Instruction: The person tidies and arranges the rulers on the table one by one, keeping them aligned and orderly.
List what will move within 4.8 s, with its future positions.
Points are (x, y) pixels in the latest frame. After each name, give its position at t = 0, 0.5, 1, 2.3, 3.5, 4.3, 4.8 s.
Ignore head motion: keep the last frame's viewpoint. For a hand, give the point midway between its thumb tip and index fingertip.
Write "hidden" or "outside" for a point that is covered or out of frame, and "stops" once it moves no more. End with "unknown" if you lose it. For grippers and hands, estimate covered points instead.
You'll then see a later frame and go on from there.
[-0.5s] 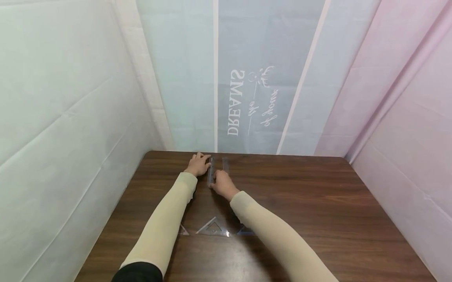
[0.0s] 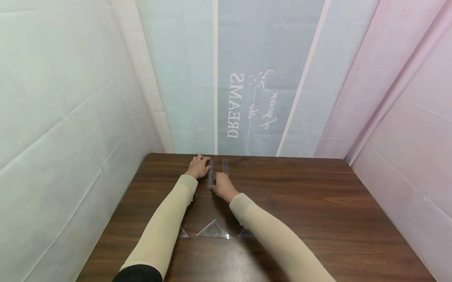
blue-tinted clear straight ruler: (210, 174) (210, 174) (209, 174) (205, 174) (215, 174) (230, 181) (242, 188)
left hand: (213, 163) (211, 162) (208, 161) (201, 160) (210, 160) (226, 168) (240, 174)
right hand: (214, 186) (215, 186) (215, 187) (215, 188) (224, 185) (240, 196) (252, 203)

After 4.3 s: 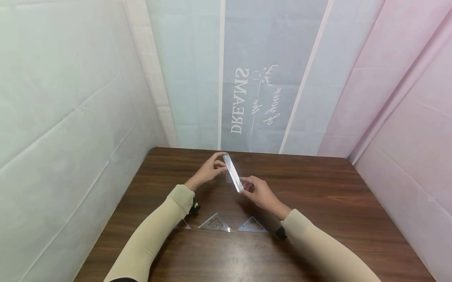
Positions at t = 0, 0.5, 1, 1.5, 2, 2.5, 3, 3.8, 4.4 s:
blue-tinted clear straight ruler: (233, 173) (245, 180) (257, 186) (265, 190) (271, 199) (273, 207) stops
left hand: (229, 161) (243, 167) (255, 175) (264, 180) (270, 188) (272, 196) (273, 198) (273, 199) (270, 190)
right hand: (243, 188) (254, 195) (267, 203) (275, 209) (280, 217) (281, 225) (283, 229) (283, 230) (281, 219)

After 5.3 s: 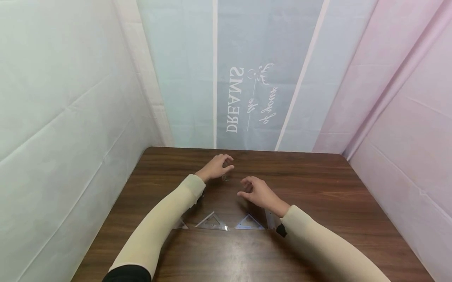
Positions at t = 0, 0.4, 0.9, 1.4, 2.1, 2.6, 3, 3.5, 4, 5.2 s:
left hand: (236, 165) (227, 160) (225, 158) (225, 158) (225, 160) (226, 160) (225, 158) (223, 158) (220, 157) (218, 155)
right hand: (243, 191) (235, 184) (230, 181) stops

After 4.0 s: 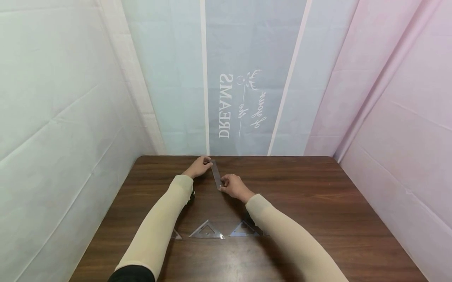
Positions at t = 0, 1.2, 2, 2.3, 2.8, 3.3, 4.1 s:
clear straight ruler: (216, 175) (214, 173) (222, 171) (228, 173) (238, 182) (250, 191) (264, 202)
left hand: (213, 162) (211, 160) (220, 158) (225, 160) (236, 170) (249, 178) (263, 190)
right hand: (223, 186) (222, 186) (231, 185) (237, 187) (248, 196) (260, 206) (276, 219)

